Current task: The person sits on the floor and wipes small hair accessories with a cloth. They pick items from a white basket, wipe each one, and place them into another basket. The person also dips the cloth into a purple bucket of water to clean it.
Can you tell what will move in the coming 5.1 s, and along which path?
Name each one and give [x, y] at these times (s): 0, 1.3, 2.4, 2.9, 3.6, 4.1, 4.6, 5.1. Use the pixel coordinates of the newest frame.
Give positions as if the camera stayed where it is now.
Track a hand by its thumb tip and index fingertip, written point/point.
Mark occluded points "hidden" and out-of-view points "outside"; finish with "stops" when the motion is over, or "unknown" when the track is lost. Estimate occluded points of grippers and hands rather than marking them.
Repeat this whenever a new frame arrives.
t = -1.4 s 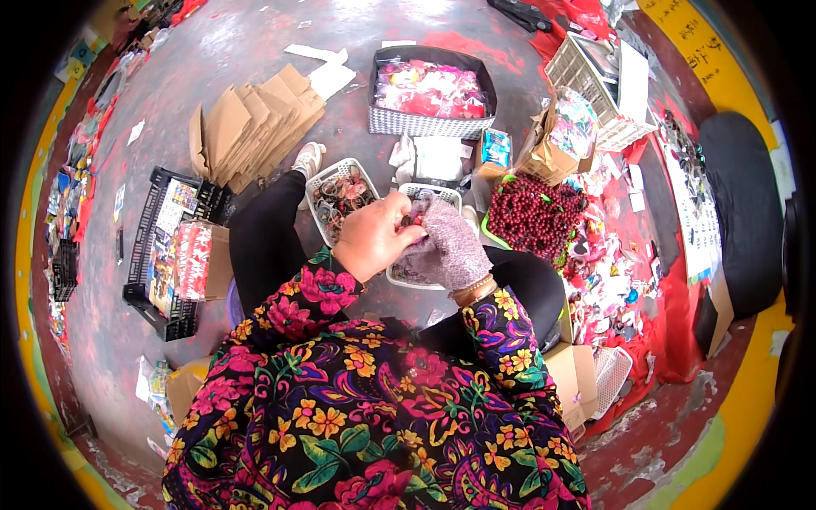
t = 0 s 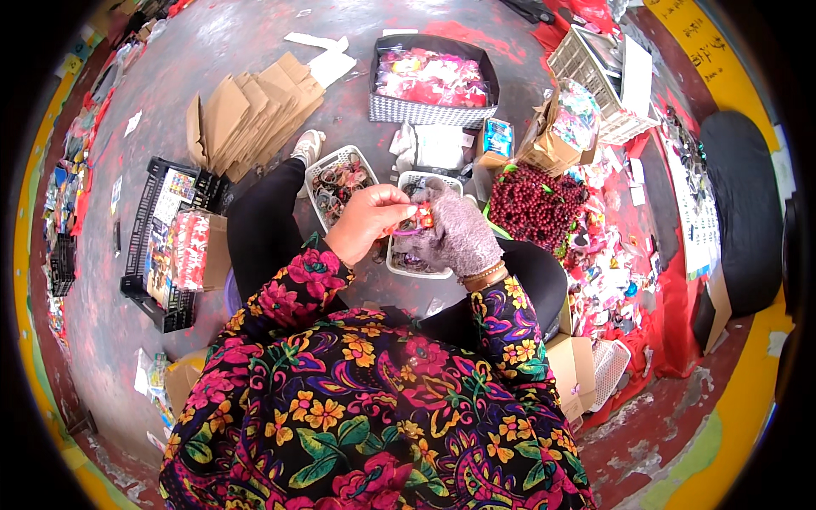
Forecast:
mauve wiping cloth: [459, 233] [458, 229] [463, 234] [453, 218] [457, 230] [456, 240] [461, 234] [473, 222]
purple hair tie with red charm: [416, 222] [418, 228] [422, 236] [415, 245] [414, 238] [421, 240] [420, 222] [415, 213]
left hand: [412, 208]/[410, 212] [411, 210]/[420, 208] [418, 217]/[426, 217] [419, 228]/[421, 231] [411, 218]/[417, 215] [418, 227]/[423, 228] [418, 226]/[422, 224] [396, 204]/[403, 207]
right hand: [416, 234]/[424, 204] [424, 205]/[431, 181] [431, 223]/[430, 196] [427, 204]/[431, 186] [428, 203]/[438, 167] [414, 240]/[424, 220] [421, 216]/[428, 203] [446, 205]/[458, 193]

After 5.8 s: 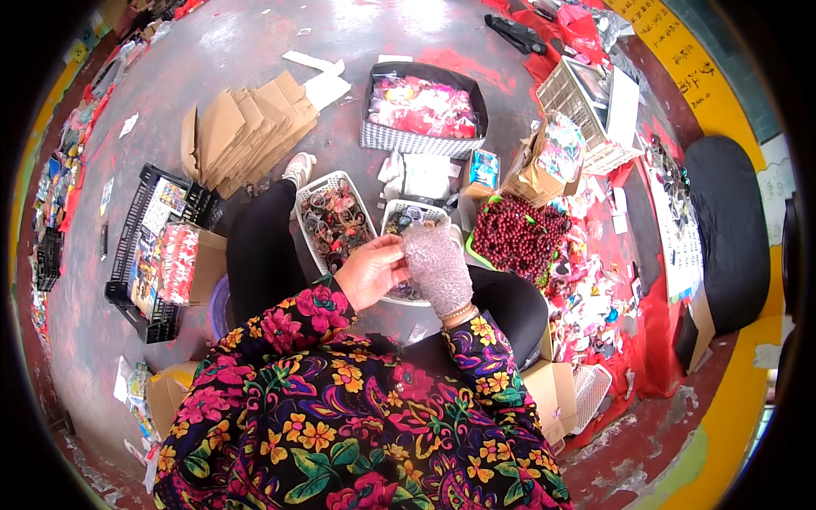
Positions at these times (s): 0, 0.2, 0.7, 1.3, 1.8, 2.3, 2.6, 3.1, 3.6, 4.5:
mauve wiping cloth: [437, 265] [442, 264] [437, 264] [438, 269] [438, 262] [507, 269] [495, 264] [474, 266] [448, 267] [449, 269]
purple hair tie with red charm: [403, 246] [402, 247] [400, 249] [401, 255] [401, 251] [379, 247] [403, 260] hidden hidden hidden
left hand: [402, 243]/[406, 243] [405, 245]/[409, 245] [393, 235]/[394, 236] [396, 237]/[395, 241] [396, 237]/[400, 237] [374, 242]/[373, 239] [400, 253]/[400, 253] [339, 252]/[339, 251] [348, 249]/[347, 235] [344, 228]/[340, 223]
right hand: [413, 249]/[414, 242] [416, 248]/[415, 237] [402, 249]/[408, 217] [404, 260]/[406, 227] [407, 250]/[409, 236] [496, 240]/[501, 228] [498, 231]/[488, 219] [468, 236]/[461, 222] [425, 265]/[430, 233] [421, 248]/[425, 239]

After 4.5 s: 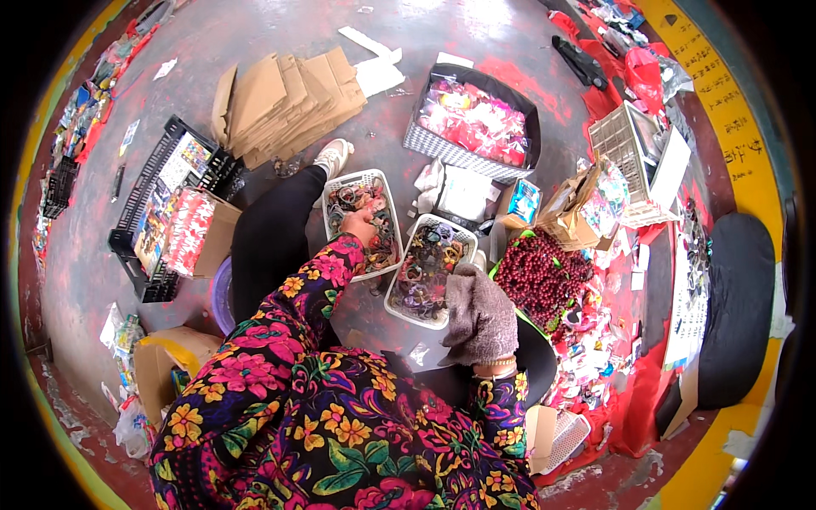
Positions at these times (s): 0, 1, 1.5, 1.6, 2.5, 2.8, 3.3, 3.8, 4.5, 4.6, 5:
mauve wiping cloth: [481, 315] [476, 313] [471, 312] [481, 310] [463, 305] [469, 314] [469, 310] [466, 309] [463, 314] [461, 304] [467, 319]
tan hair tie with yellow charm: hidden [386, 276] [443, 309] [459, 311] [422, 324] [433, 331] [428, 307] [436, 302] [430, 304] [425, 315] [437, 313]
dark green hair tie with charm: hidden [362, 262] [415, 298] [417, 300] hidden hidden hidden hidden [393, 311] [394, 313] [396, 318]
left hand: [372, 227]/[369, 220] [369, 266]/[379, 245] [415, 307]/[436, 291] [417, 302]/[436, 287] [429, 303]/[437, 300] [437, 325]/[447, 319] [427, 294]/[430, 282] [429, 302]/[432, 296] [425, 288]/[430, 289] [429, 294]/[431, 295] [429, 295]/[434, 297]
right hand: [459, 289]/[464, 278] [462, 285]/[458, 265] [432, 295]/[433, 268] [444, 290]/[448, 268] [433, 291]/[439, 254] [429, 306]/[437, 273] [431, 299]/[448, 256] [428, 307]/[442, 272] [428, 299]/[439, 287] [437, 301]/[443, 278] [428, 304]/[443, 287]

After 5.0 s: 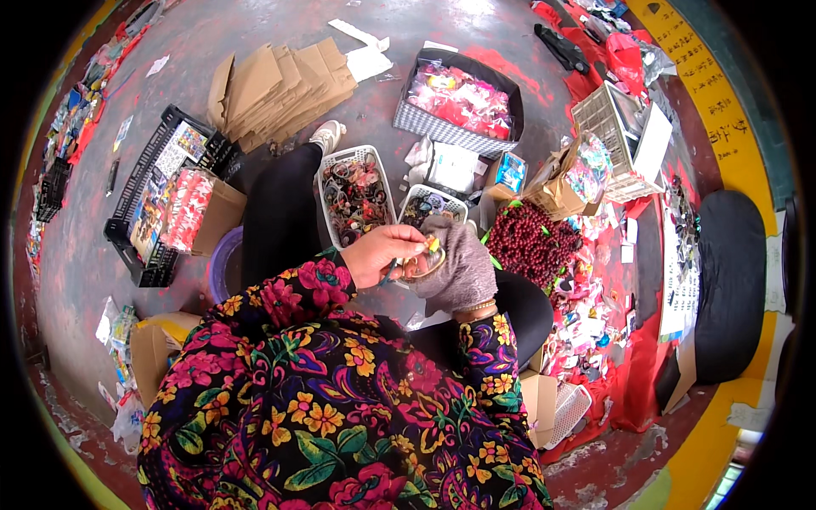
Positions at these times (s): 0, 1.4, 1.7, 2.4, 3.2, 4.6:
mauve wiping cloth: [459, 266] [461, 265] [486, 255] [505, 266] [484, 262] [469, 268]
tan hair tie with yellow charm: [428, 256] [418, 267] [415, 254] [449, 223] stops
dark green hair tie with charm: [389, 270] hidden hidden [412, 241] [430, 236] [440, 260]
left hand: [420, 246]/[425, 249] [426, 253]/[429, 258] [417, 241]/[422, 246] [419, 209]/[425, 224] [426, 237]/[431, 229] [436, 259]/[443, 253]
right hand: [420, 253]/[434, 236] [427, 259]/[431, 242] [495, 221]/[479, 224] [515, 232]/[508, 230] [463, 238]/[477, 228] [442, 257]/[448, 241]

